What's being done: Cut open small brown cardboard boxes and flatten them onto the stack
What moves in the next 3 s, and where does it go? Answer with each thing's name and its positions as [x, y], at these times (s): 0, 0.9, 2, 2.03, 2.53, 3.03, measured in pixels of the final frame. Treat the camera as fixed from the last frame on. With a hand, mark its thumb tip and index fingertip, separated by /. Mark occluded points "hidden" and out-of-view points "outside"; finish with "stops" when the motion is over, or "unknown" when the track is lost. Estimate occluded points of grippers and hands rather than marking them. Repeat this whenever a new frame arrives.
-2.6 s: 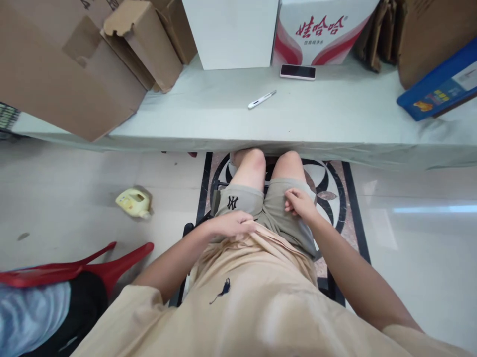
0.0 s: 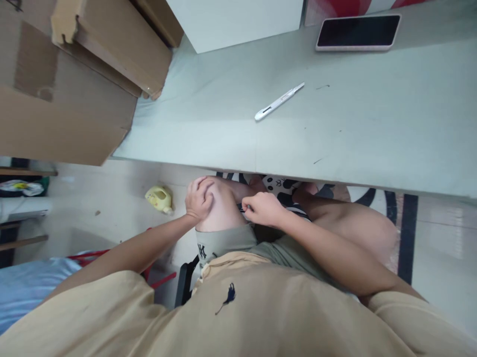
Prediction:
left hand: [210, 192]/[213, 182] [219, 193]/[221, 183] [222, 311]/[217, 308] [220, 315]/[218, 309] [226, 313]/[228, 306] [197, 331]/[186, 337]
right hand: [247, 211]/[246, 213] [282, 313]/[289, 311] [293, 340]/[288, 319] [292, 338]/[288, 319] [282, 327]/[283, 318] outside

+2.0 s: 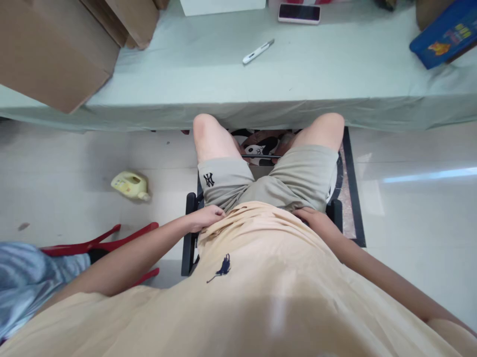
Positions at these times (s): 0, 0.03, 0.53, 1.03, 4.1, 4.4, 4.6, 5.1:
small brown cardboard box: [133, 20] [133, 20] [133, 20] [133, 20] hidden outside [173, 6] [222, 24]
left hand: [231, 218]/[225, 222] [231, 221]/[226, 223] [236, 221]/[235, 221] [213, 225]/[202, 234] unknown
right hand: [294, 221]/[287, 216] [293, 221]/[287, 216] [284, 216]/[283, 215] [291, 225]/[299, 233] [233, 82]/[239, 92] [239, 91]/[243, 98] [243, 85]/[242, 84] [238, 42]/[234, 4]

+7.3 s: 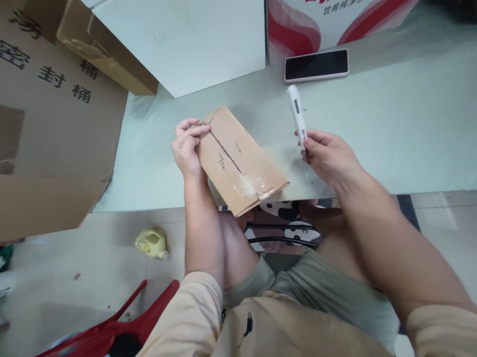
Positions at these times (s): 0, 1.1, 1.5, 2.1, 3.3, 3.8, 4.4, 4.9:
small brown cardboard box: [238, 162] [231, 146] [263, 93] [289, 121] [284, 123] stops
white utility knife: [299, 119] [323, 159] [326, 170] [343, 159] [379, 145] [378, 141] [383, 148] [374, 154]
left hand: [194, 134]/[207, 130] [178, 127]/[183, 119] [210, 115]/[234, 131] [252, 133]/[247, 134] [276, 147]/[285, 128] stops
right hand: [295, 140]/[293, 143] [292, 149]/[291, 151] [289, 180]/[312, 151] [313, 159]/[334, 130] [309, 130]/[313, 127] [306, 128]/[309, 129] [312, 136]/[312, 143] [308, 146]/[309, 155]

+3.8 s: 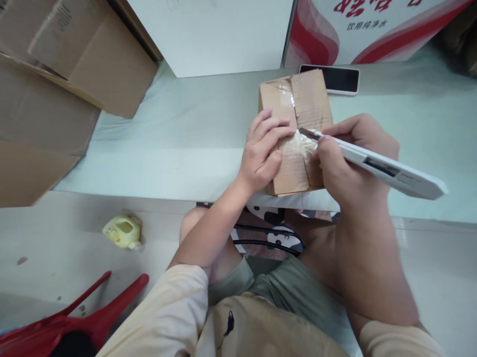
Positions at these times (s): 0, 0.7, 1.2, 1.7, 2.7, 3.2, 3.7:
small brown cardboard box: [297, 131] [298, 130] [299, 133] [300, 131] [278, 112] [287, 108] [295, 114]
white utility knife: [379, 165] [385, 172] [376, 177] [427, 171] [332, 162] [342, 156] [350, 156]
left hand: [285, 152]/[296, 135] [285, 153]/[296, 135] [285, 154]/[295, 137] [279, 153]/[288, 134] [266, 157]/[249, 100] [222, 117]/[225, 110] [237, 120]/[249, 133]
right hand: [319, 139]/[322, 141] [324, 148]/[323, 155] [319, 157]/[318, 167] [428, 131]/[389, 141] [312, 147]/[314, 136] [320, 145]/[331, 134] [313, 155]/[343, 123]

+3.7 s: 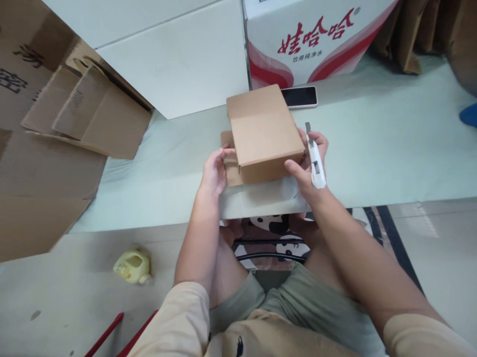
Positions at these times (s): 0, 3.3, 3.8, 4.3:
small brown cardboard box: [263, 134] hidden hidden [227, 129]
white utility knife: [315, 161] hidden [338, 147] [277, 159]

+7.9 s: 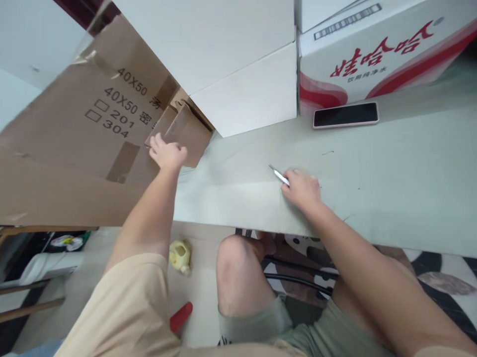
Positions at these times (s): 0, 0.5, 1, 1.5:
small brown cardboard box: [183, 136] [192, 154] [270, 171] [281, 168]
white utility knife: [282, 178] [280, 173] [334, 163] [346, 161]
left hand: [187, 155]/[185, 154] [177, 175]/[179, 180] [227, 186]/[230, 198] [242, 172]/[229, 169]
right hand: [288, 184]/[285, 183] [289, 180]/[284, 176] [318, 158]/[311, 150] [322, 164]/[326, 149]

